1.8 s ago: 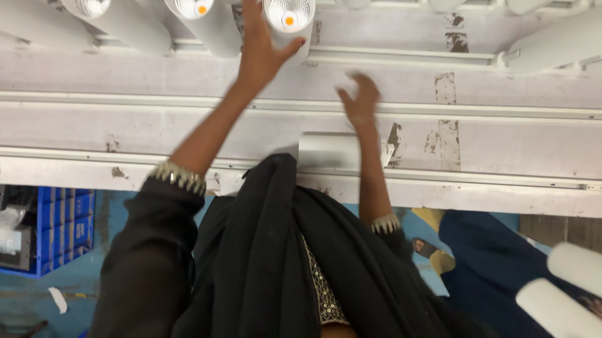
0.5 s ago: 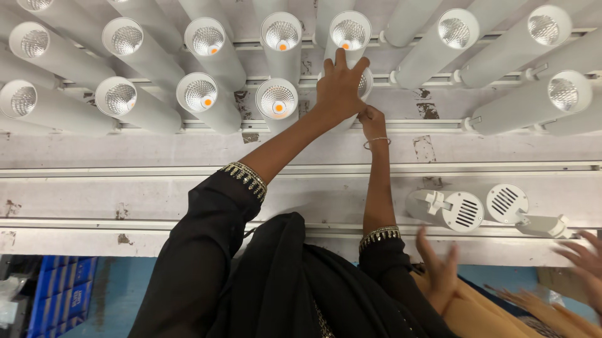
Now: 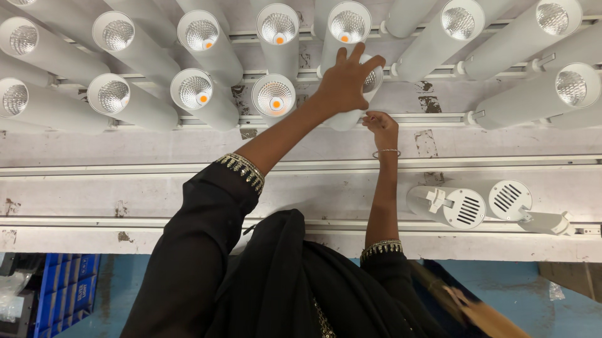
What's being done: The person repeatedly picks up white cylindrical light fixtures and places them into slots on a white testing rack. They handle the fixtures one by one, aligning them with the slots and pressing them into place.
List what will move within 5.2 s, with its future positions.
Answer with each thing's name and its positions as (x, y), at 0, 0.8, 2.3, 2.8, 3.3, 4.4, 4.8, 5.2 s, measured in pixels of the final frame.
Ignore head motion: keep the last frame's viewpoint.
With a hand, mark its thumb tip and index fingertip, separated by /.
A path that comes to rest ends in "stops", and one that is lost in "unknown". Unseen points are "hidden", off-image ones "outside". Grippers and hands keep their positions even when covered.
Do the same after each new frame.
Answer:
white cylindrical light fixture: (447, 206) (447, 206) (448, 197) (427, 189) (414, 112) (440, 71) (460, 69) (447, 79)
left hand: (359, 108)/(382, 64) (371, 114)/(383, 71) (373, 112)/(381, 64) (368, 202)/(364, 176) (421, 131)/(412, 85) (433, 48)/(428, 33) (435, 44)/(403, 31) (392, 41)/(400, 29)
right hand: (369, 115)/(365, 107) (335, 121)/(364, 95) (420, 205)/(444, 172) (449, 173)/(477, 160) (418, 122)/(407, 114) (491, 94)/(448, 94) (493, 122)/(519, 105) (479, 138)/(535, 121)

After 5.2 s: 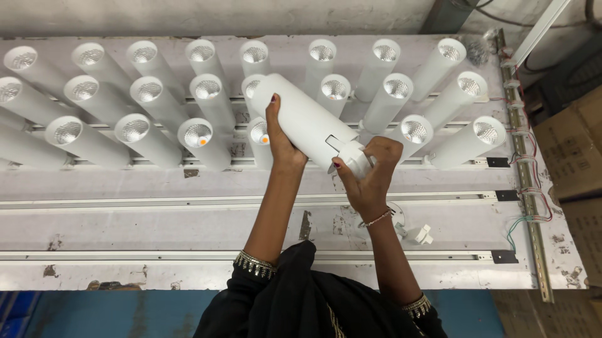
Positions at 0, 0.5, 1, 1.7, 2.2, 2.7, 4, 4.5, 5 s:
white cylindrical light fixture: (306, 122) (295, 116) (326, 91) (335, 124) (339, 136) (349, 143) (341, 141) stops
left hand: (273, 99)/(286, 94) (262, 99)/(278, 88) (305, 96)/(296, 66) (355, 123)/(322, 93) (348, 148)/(335, 108) (352, 162)/(354, 125) (351, 156)/(350, 116) stops
right hand: (335, 163)/(366, 150) (334, 164)/(363, 142) (364, 151)/(362, 143) (345, 174)/(339, 155) (338, 170)/(338, 154) (343, 157)/(347, 142) (341, 154)/(345, 141) (331, 166)/(339, 144) (333, 172)/(345, 154)

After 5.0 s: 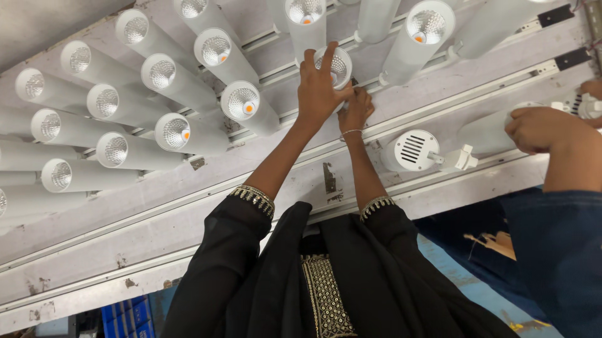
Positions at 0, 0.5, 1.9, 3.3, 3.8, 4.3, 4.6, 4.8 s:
white cylindrical light fixture: (333, 73) (328, 80) (246, 103) stops
white cylindrical light fixture: (410, 152) (410, 152) (346, 178) (204, 175) (185, 172) (164, 189) (173, 189) (194, 170)
left hand: (351, 87)/(336, 38) (348, 93)/(323, 46) (321, 205)/(308, 161) (232, 171)/(236, 149) (208, 172)/(218, 143) (180, 173)/(199, 139) (183, 173)/(200, 139) (229, 174)/(209, 158)
right hand: (339, 107)/(345, 82) (332, 174)/(332, 155) (401, 160)/(400, 160) (279, 166)/(283, 161) (288, 158)/(287, 162) (259, 165)/(235, 134) (251, 154)/(240, 136) (270, 118)/(270, 113)

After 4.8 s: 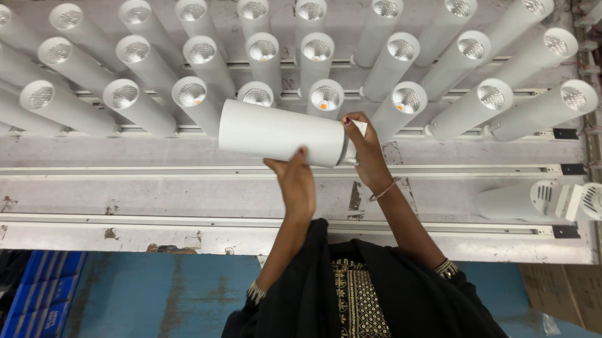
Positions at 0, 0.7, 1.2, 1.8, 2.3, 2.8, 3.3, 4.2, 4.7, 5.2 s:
white cylindrical light fixture: (282, 133) (313, 135) (320, 142) (332, 156) (336, 152) (334, 153) (335, 157) (327, 158) stops
white cylindrical light fixture: (519, 201) (519, 201) (519, 201) (519, 201) (519, 201) (519, 201) (519, 201) (483, 201) (386, 158) (385, 146)
left hand: (299, 151)/(275, 136) (333, 146)/(302, 123) (335, 150)/(309, 119) (351, 157)/(340, 145) (348, 150)/(338, 142) (349, 148)/(338, 140) (346, 145)/(336, 140) (383, 207)/(393, 214) (400, 165)/(378, 143) (411, 152)/(384, 112)
right hand: (347, 121)/(343, 119) (319, 176)/(323, 156) (318, 178)/(322, 152) (325, 175)/(332, 160) (325, 176)/(328, 160) (320, 181)/(333, 162) (326, 180)/(330, 170) (491, 199)/(516, 189) (409, 196)/(408, 174) (380, 177)/(378, 160)

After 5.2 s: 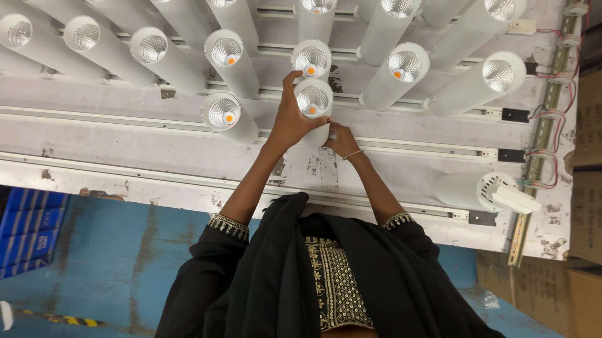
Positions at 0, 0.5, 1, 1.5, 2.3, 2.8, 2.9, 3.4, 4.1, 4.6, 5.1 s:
white cylindrical light fixture: (313, 111) (308, 127) (307, 126) (308, 125) (313, 129) (308, 127) stops
white cylindrical light fixture: (475, 191) (475, 191) (475, 191) (475, 191) (481, 196) (497, 185) (495, 185) (484, 182) (370, 121) (390, 123) (392, 131)
left hand: (329, 119)/(301, 72) (323, 139)/(315, 97) (321, 141)/(313, 102) (322, 137)/(314, 98) (317, 141)/(299, 108) (315, 182)/(323, 173) (312, 186)/(320, 179) (322, 189)/(329, 185) (366, 137)/(369, 103) (389, 145)/(390, 95) (385, 158)/(393, 105)
right hand: (317, 143)/(318, 125) (318, 146)/(317, 127) (319, 140)/(320, 128) (315, 142)/(325, 132) (455, 194)/(483, 182) (482, 191)/(514, 175) (486, 195)/(513, 177) (496, 172)/(508, 167) (395, 177)/(415, 151) (366, 150)/(386, 127) (366, 150)/(381, 130)

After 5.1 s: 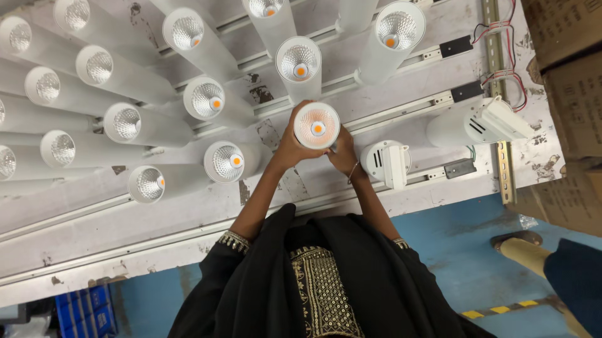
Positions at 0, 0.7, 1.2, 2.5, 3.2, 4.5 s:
white cylindrical light fixture: (384, 161) (384, 161) (384, 161) (384, 161) (384, 161) (394, 103)
left hand: (330, 151)/(315, 95) (333, 146)/(316, 82) (333, 147)/(314, 82) (334, 146)/(318, 80) (329, 146)/(311, 85) (402, 125)/(386, 67)
right hand: (320, 142)/(325, 117) (314, 140)/(324, 108) (308, 147)/(318, 117) (320, 139)/(329, 116) (319, 140)/(331, 130) (393, 141)/(395, 118)

